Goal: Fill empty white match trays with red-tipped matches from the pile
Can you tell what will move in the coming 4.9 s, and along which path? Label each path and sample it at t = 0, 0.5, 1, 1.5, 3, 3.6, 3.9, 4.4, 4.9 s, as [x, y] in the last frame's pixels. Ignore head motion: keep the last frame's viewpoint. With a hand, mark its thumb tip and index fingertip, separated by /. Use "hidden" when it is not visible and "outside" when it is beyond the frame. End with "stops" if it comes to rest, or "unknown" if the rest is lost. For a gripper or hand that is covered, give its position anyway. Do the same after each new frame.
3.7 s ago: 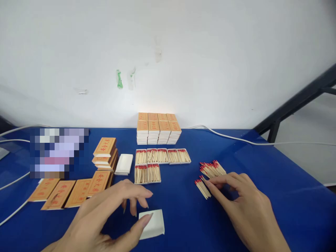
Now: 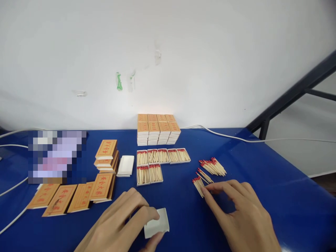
left hand: [150, 222]/[157, 223] [146, 219]/[158, 215] [148, 217]/[157, 212] [151, 216]/[159, 212] [147, 220]/[157, 209] [147, 220]/[157, 209] [147, 220]/[158, 209] [149, 222]/[158, 212] [170, 219]/[166, 196]
right hand: [205, 188]/[207, 190] [208, 178]/[208, 183] [212, 179]/[212, 187] [211, 179]/[212, 183] [212, 174]/[213, 183] [202, 183]/[202, 187] [197, 193]/[198, 201] [208, 178]/[210, 174] [210, 179]/[212, 185]

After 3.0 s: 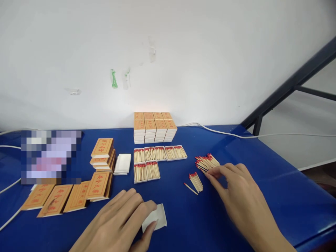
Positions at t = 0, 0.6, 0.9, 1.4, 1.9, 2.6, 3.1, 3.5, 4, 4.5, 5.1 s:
left hand: [145, 216]/[154, 205] [145, 217]/[154, 206] [144, 216]/[156, 206] [147, 217]/[156, 208] [167, 214]/[163, 192] [150, 215]/[158, 206] [151, 215]/[159, 206] [150, 215]/[157, 206] stops
right hand: [208, 170]/[209, 178] [198, 179]/[199, 183] [193, 188]/[194, 196] [204, 174]/[206, 170] [206, 174]/[208, 180] [204, 178]/[203, 180] [200, 183]/[200, 186] [193, 181]/[198, 181] [207, 168]/[204, 167] [205, 173]/[206, 179] [206, 165]/[206, 170]

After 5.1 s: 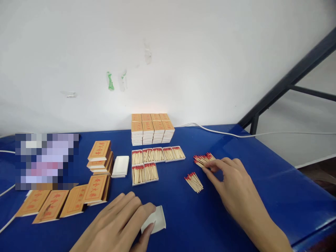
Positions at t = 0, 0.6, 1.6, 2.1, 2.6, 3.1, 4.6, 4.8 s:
right hand: [204, 165]/[204, 170] [208, 168]/[210, 173] [192, 184]/[197, 189] [193, 182]/[196, 191] [194, 173]/[198, 170] [205, 168]/[206, 175] [202, 172]/[205, 176] [201, 165]/[205, 170]

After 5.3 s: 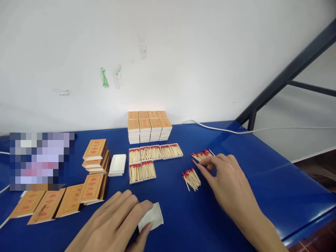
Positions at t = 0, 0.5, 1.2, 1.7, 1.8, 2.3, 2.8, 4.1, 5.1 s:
bunch of red-tipped matches: [192, 179] [192, 179] [192, 179] [191, 180] [191, 180] [191, 180] [191, 180] [195, 178] [159, 216]
single red-tipped match: [196, 164] [209, 177] hidden hidden hidden hidden hidden hidden hidden
left hand: [146, 218]/[152, 206] [146, 221]/[151, 206] [145, 217]/[152, 205] [146, 219]/[154, 208] [146, 219]/[153, 205] [144, 218]/[151, 205] [145, 218]/[153, 205] [144, 218]/[152, 205] [147, 227]/[145, 218]
right hand: [199, 162]/[201, 167] [212, 177]/[212, 182] [190, 176]/[201, 172] [186, 179]/[188, 178] [187, 180]/[188, 177] [191, 183]/[193, 187] [195, 183]/[195, 192] [195, 177]/[196, 185] [166, 211]/[166, 221]

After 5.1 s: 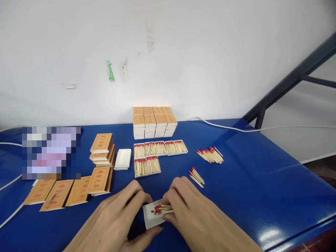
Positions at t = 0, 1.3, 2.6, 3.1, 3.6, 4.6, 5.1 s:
white match tray: [155, 213] [156, 213] [155, 206] [156, 212] stops
bunch of red-tipped matches: [163, 209] [155, 211] [155, 207] [155, 211] stops
single red-tipped match: hidden hidden [182, 186] [182, 186] [182, 186] [211, 178] [200, 171]
left hand: [152, 219]/[150, 211] [155, 221]/[152, 213] [157, 213]/[152, 200] [154, 215]/[155, 210] [155, 214]/[154, 206] [153, 214]/[155, 201] [152, 215]/[152, 203]
right hand: [171, 204]/[171, 214] [162, 208]/[158, 214] [183, 198]/[179, 198] unknown

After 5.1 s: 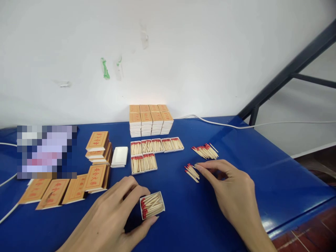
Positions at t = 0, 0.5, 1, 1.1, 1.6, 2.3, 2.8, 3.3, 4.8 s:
white match tray: [152, 205] [152, 206] [153, 206] [152, 205] [152, 206] [152, 206] [153, 206] [152, 205] [155, 220]
bunch of red-tipped matches: [152, 205] [152, 206] [153, 206] [152, 205] [150, 209] [151, 207] [152, 207] [151, 206] [155, 220]
small bunch of red-tipped matches: [192, 172] [192, 172] [187, 174] [176, 183] [153, 202] [151, 203] [152, 204] [151, 203] [156, 218]
left hand: [149, 210]/[149, 198] [149, 210]/[150, 200] [149, 211]/[149, 200] [150, 212]/[149, 200] [148, 212]/[145, 203] [151, 210]/[149, 200] [151, 211]/[152, 200] [152, 210]/[152, 199] [160, 246]/[160, 195]
right hand: [196, 162]/[198, 167] [190, 170]/[193, 171] [188, 174]/[188, 179] [180, 182]/[179, 187] [162, 204]/[153, 214] [159, 204]/[153, 205] [162, 201]/[161, 206] [165, 205]/[155, 201] [169, 195]/[169, 189]

